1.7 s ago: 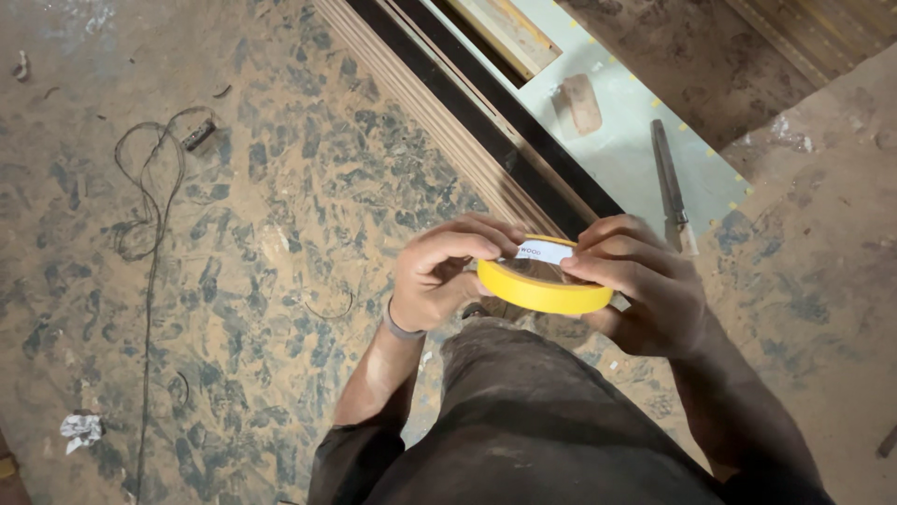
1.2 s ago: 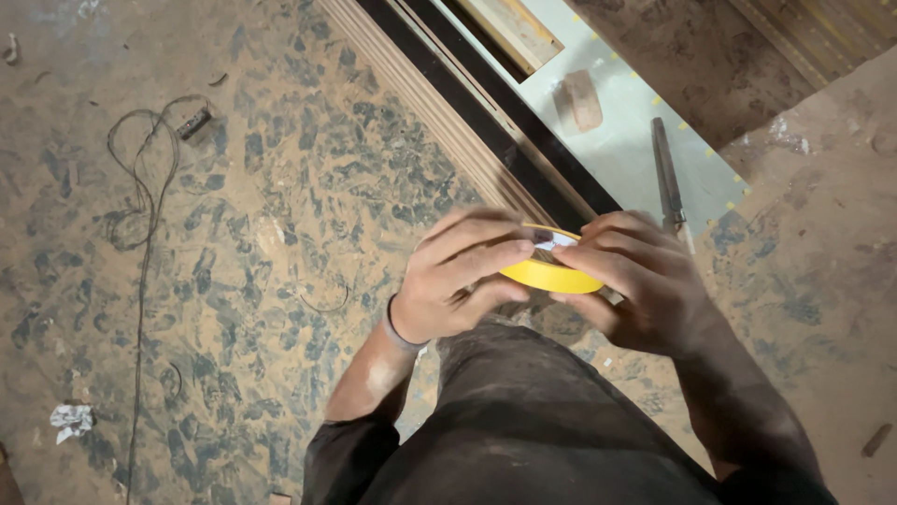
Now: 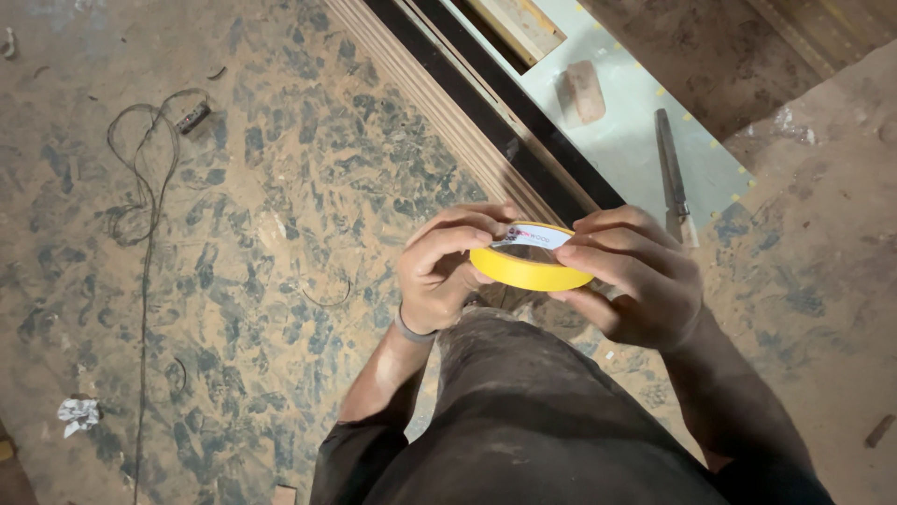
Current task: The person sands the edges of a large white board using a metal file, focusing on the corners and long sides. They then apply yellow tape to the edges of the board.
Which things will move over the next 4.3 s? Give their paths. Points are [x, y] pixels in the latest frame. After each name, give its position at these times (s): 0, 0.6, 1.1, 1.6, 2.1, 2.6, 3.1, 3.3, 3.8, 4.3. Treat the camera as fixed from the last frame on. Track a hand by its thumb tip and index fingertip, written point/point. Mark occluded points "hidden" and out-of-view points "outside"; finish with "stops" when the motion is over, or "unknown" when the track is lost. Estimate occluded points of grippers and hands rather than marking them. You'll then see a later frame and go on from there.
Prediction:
yellow tape roll: [533, 257] [535, 250] [540, 242] [526, 247] [553, 249] [573, 276] [582, 283] [608, 293] [742, 353] [752, 321]
left hand: [495, 279]/[492, 237] [497, 265]/[492, 226] [512, 252]/[510, 212] [484, 244]/[489, 206] [502, 277]/[501, 223] [538, 308]/[527, 282] [547, 316]/[526, 296] [575, 321]/[582, 286] [706, 368]/[716, 345] [732, 323]/[733, 301]
right hand: [546, 287]/[568, 251] [564, 271]/[580, 243] [549, 267]/[564, 239] [539, 279]/[562, 241] [546, 278]/[544, 242] [551, 304]/[558, 256] [565, 306]/[578, 266] [596, 316]/[607, 270] [727, 357]/[747, 329] [727, 325]/[740, 299]

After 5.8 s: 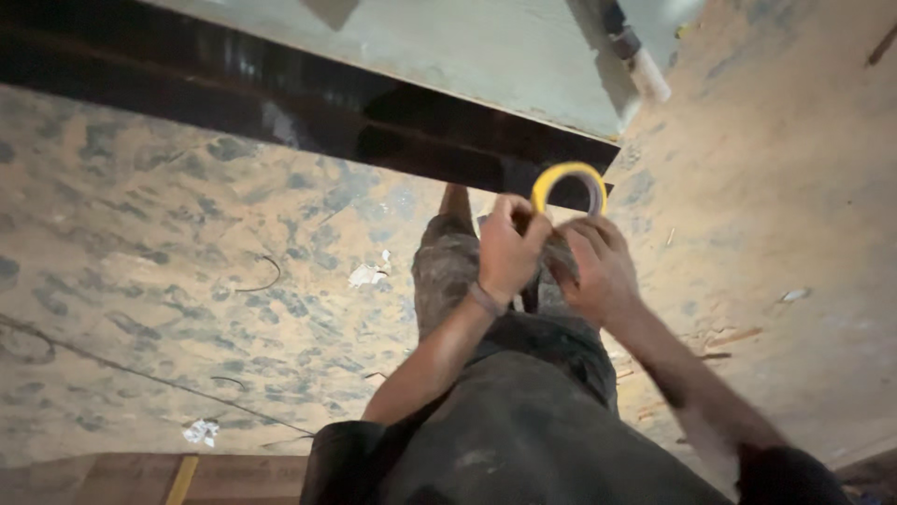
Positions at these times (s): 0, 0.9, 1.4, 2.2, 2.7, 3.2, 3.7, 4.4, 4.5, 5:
yellow tape roll: [569, 194] [682, 248] [676, 211] [666, 192] [644, 150] [640, 146] [660, 148] [618, 186] [621, 200] [634, 180]
left hand: [547, 214]/[534, 213] [626, 213]/[602, 176] [633, 242]/[634, 238] [647, 199]/[651, 194] [620, 144]/[597, 106] [622, 158]/[585, 104] [614, 150]/[594, 99] [612, 140]/[586, 113] [616, 141]/[587, 117] [609, 147]/[568, 109]
right hand: [558, 262]/[564, 233] [696, 267]/[690, 257] [690, 236]/[680, 230] [651, 227]/[655, 216] [629, 169]/[632, 158] [622, 163]/[623, 147] [640, 169]/[634, 145] [597, 151]/[590, 155] [604, 184]/[607, 181] [630, 204]/[626, 182]

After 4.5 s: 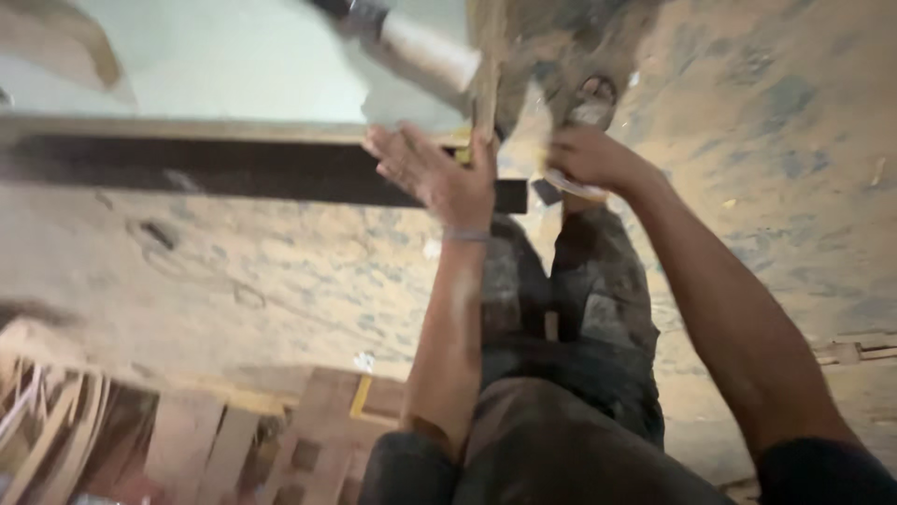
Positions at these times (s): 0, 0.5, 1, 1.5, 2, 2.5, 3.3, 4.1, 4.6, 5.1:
yellow tape roll: [575, 182] [554, 162] [514, 157] [582, 168] [639, 177] [689, 184] [462, 219] [457, 204] [468, 216] [468, 231]
left hand: [476, 127]/[389, 117] [436, 149]/[351, 118] [459, 164]/[357, 128] [487, 166]/[385, 148] [479, 144]/[394, 147] [477, 140]/[392, 146] [433, 154]/[428, 124] [460, 178]/[435, 139] [468, 196]/[449, 141] [486, 187]/[465, 140]
right hand: [540, 165]/[554, 157] [546, 200]/[548, 166] [488, 195]/[496, 170] [496, 158]/[488, 147] [485, 155]/[494, 161] [679, 186]/[679, 168] [453, 225]/[463, 210] [448, 210]/[463, 196] [473, 211]/[468, 203] [470, 221]/[456, 233]

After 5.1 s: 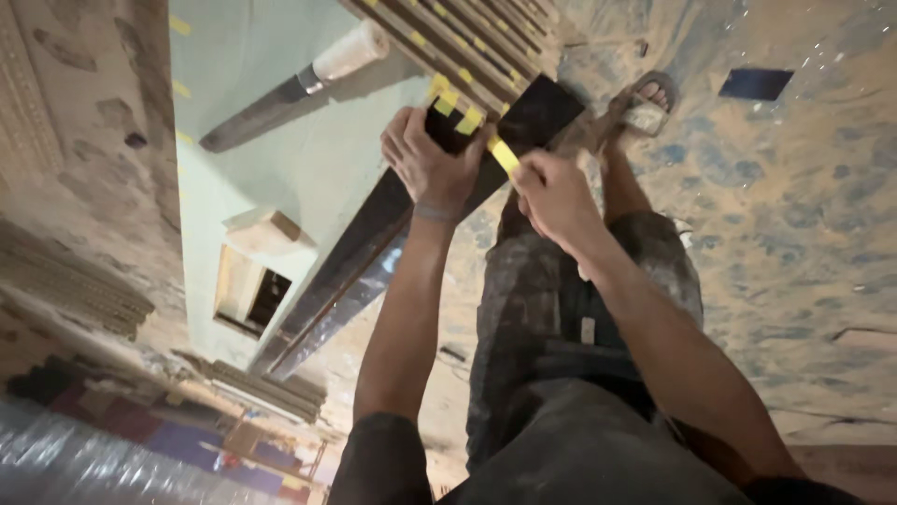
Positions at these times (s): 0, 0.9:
yellow tape roll: [519, 173] [499, 175]
left hand: [496, 117]/[419, 91] [456, 130]/[420, 114]
right hand: [511, 161]/[509, 182] [494, 171]/[493, 183]

